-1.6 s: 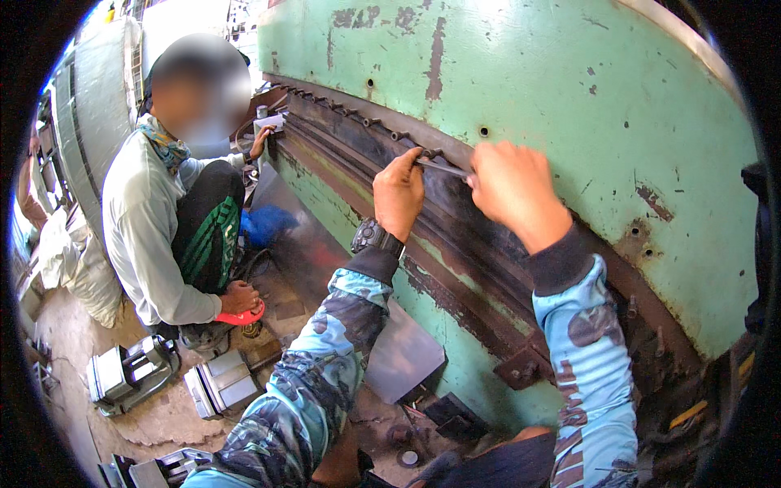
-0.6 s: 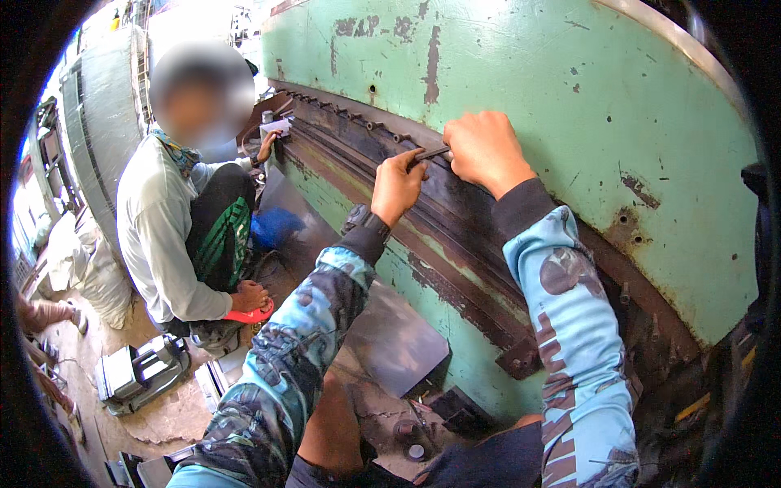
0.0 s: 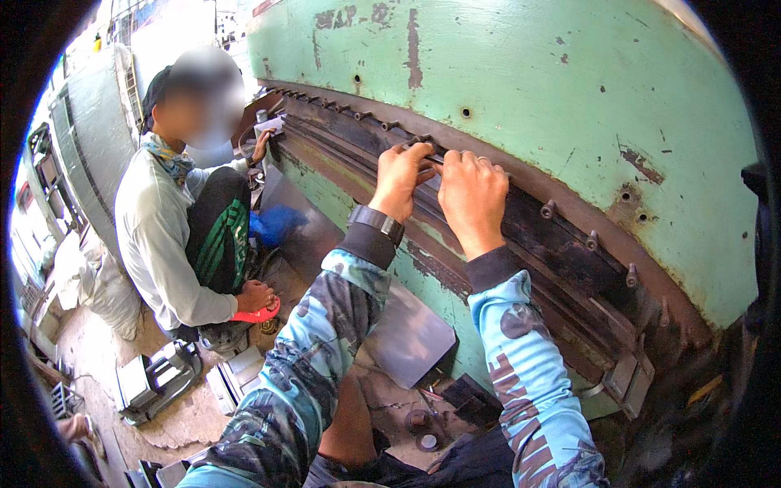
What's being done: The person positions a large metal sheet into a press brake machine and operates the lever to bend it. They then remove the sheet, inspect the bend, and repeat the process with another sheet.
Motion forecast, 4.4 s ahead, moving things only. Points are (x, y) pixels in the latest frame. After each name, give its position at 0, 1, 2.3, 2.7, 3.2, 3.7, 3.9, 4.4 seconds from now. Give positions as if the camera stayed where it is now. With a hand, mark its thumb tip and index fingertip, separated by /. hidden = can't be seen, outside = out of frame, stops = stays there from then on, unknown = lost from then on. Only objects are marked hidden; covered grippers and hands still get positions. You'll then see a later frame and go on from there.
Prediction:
L-shaped hex key: (436, 167) (401, 163) (388, 176) (381, 179) (402, 194) (515, 213) (518, 206) (492, 166)
left hand: (426, 145)/(430, 146) (382, 133)/(389, 140) (376, 127)/(372, 129) (375, 130)/(372, 127) (384, 151)/(384, 162) (489, 176)/(493, 194) (487, 177)/(491, 193) (480, 172)/(493, 187)
right hand: (450, 168)/(454, 169) (417, 170)/(424, 172) (394, 172)/(402, 181) (383, 177)/(389, 185) (412, 206)/(423, 214) (528, 227)/(544, 232) (533, 217)/(549, 217) (511, 146)/(514, 127)

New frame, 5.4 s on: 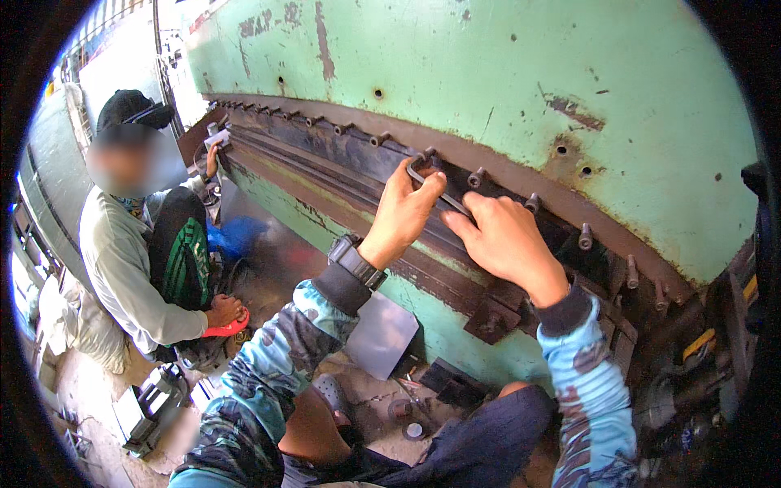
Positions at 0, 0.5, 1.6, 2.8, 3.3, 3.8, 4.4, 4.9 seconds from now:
L-shaped hex key: (447, 199) (440, 214) (502, 197) (504, 223) (496, 238) (489, 226) (490, 229) (555, 247)
left hand: (439, 175)/(435, 168) (432, 187)/(427, 165) (461, 179)/(469, 208) (496, 205)/(478, 190) (491, 213)/(477, 184) (464, 184)/(460, 207) (460, 183)/(453, 209) (516, 218)/(515, 245)
right hand: (452, 215)/(475, 220) (437, 221)/(455, 235) (521, 212)/(536, 205) (506, 227)/(533, 242) (499, 244)/(517, 248) (499, 251)/(512, 251) (501, 254)/(512, 254) (582, 264)/(591, 253)

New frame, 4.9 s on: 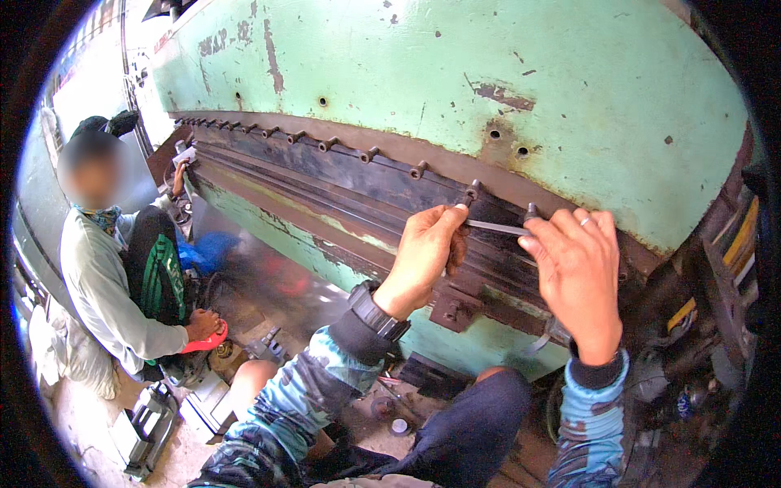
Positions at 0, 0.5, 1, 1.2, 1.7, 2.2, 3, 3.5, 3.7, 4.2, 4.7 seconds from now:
L-shaped hex key: (500, 228) (495, 192) (465, 175) (467, 171) (494, 189) (510, 214) (506, 208) (473, 255) (456, 285) (461, 288) (467, 291)
left hand: (460, 205)/(461, 231) (457, 194)/(469, 218) (459, 195)/(470, 212) (458, 194)/(471, 210) (459, 221)/(468, 194) (466, 226)/(472, 204) (463, 216)/(471, 197) (434, 256)/(431, 242) (428, 283)/(430, 264) (346, 300)/(349, 279) (292, 442)/(299, 453)
right hand: (528, 242)/(537, 230) (528, 185)/(534, 177) (476, 142)/(478, 129) (477, 145)/(478, 128) (506, 191)/(531, 168) (504, 220)/(545, 210) (538, 213)/(556, 209) (505, 275)/(511, 265) (481, 298)/(485, 290) (494, 312)/(498, 300) (484, 343)/(486, 327)

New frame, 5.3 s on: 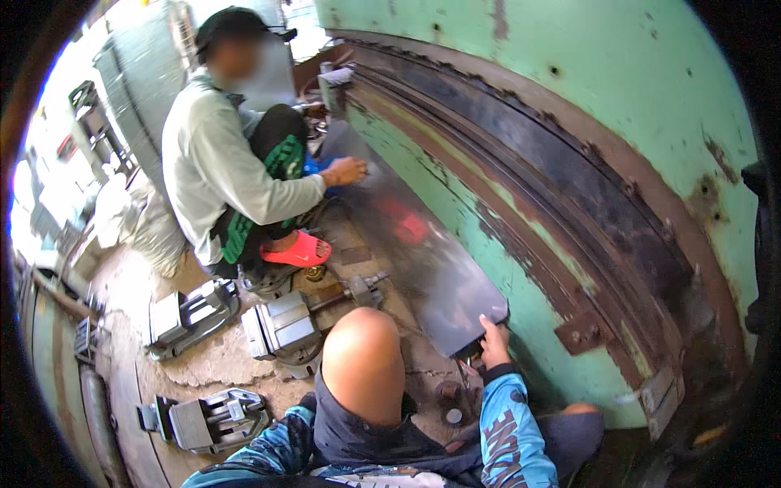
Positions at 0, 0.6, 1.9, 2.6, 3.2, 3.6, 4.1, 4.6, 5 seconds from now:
large shiny metal sheet: (412, 244) (416, 237) (497, 206) (533, 264) (523, 272) (517, 275) (520, 260) (482, 248) (490, 251)
left hand: (355, 384)/(356, 393) (357, 386)/(358, 392) (359, 367)/(362, 367) (350, 345)/(349, 309) (457, 379)/(455, 352) (468, 390)/(463, 345) (489, 375)/(485, 329) (458, 356)/(464, 318) (457, 357)/(467, 333)
right hand: (484, 316)/(489, 312) (472, 319)/(476, 325) (660, 308)/(652, 305) (630, 312)/(618, 305) (632, 313)/(619, 304) (633, 312)/(619, 305) (636, 319)/(623, 312) (651, 413)/(620, 414) (652, 405)/(627, 410)

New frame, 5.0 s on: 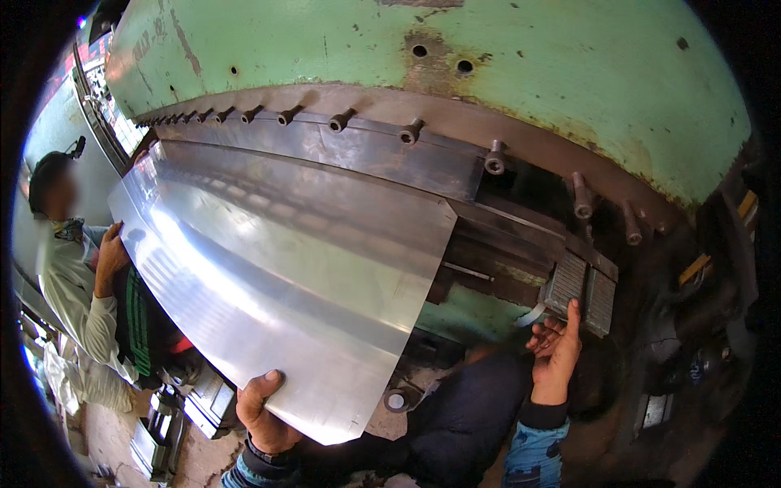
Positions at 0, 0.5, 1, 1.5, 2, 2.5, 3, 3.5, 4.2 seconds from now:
large shiny metal sheet: (281, 262) (279, 261) (213, 249) (252, 277) (279, 246) (282, 236) (213, 231) (204, 235) (229, 239)
left hand: (267, 376)/(286, 347) (270, 385)/(286, 350) (290, 367)/(302, 334) (231, 378)/(249, 347) (276, 375)/(275, 334) (294, 388)/(299, 349) (250, 361)/(273, 321) (193, 318)/(223, 291) (226, 321)/(242, 307)
right hand: (577, 302)/(552, 319) (578, 306)/(556, 325) (571, 312)/(552, 310) (499, 253)/(519, 220) (463, 239)/(456, 220) (462, 252)/(446, 231) (429, 239)/(418, 224) (420, 242)/(424, 219) (441, 254)/(432, 231)

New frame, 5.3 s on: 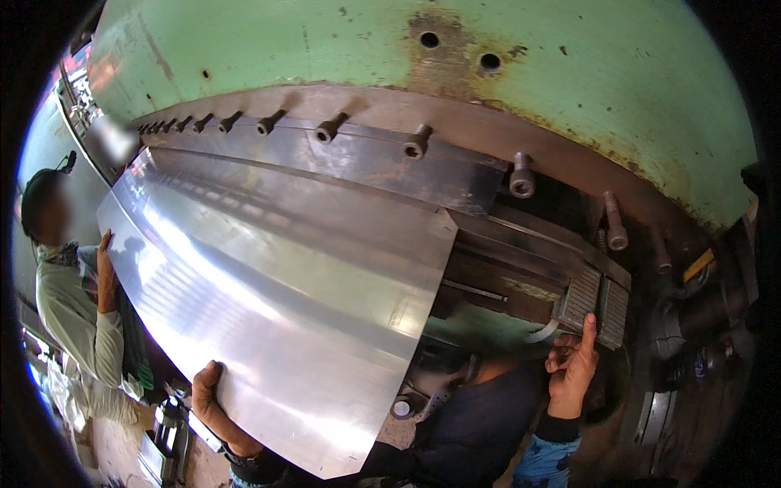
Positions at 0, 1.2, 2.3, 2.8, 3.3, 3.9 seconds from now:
left hand: (207, 369)/(221, 369) (220, 357)/(234, 346) (218, 360)/(233, 343) (220, 366)/(233, 354) (219, 367)/(233, 355) (218, 364)/(237, 347)
right hand: (594, 315)/(568, 335) (594, 315)/(567, 340) (504, 290)/(497, 255) (482, 252)/(451, 212) (494, 247)/(478, 225) (447, 245)/(447, 265)

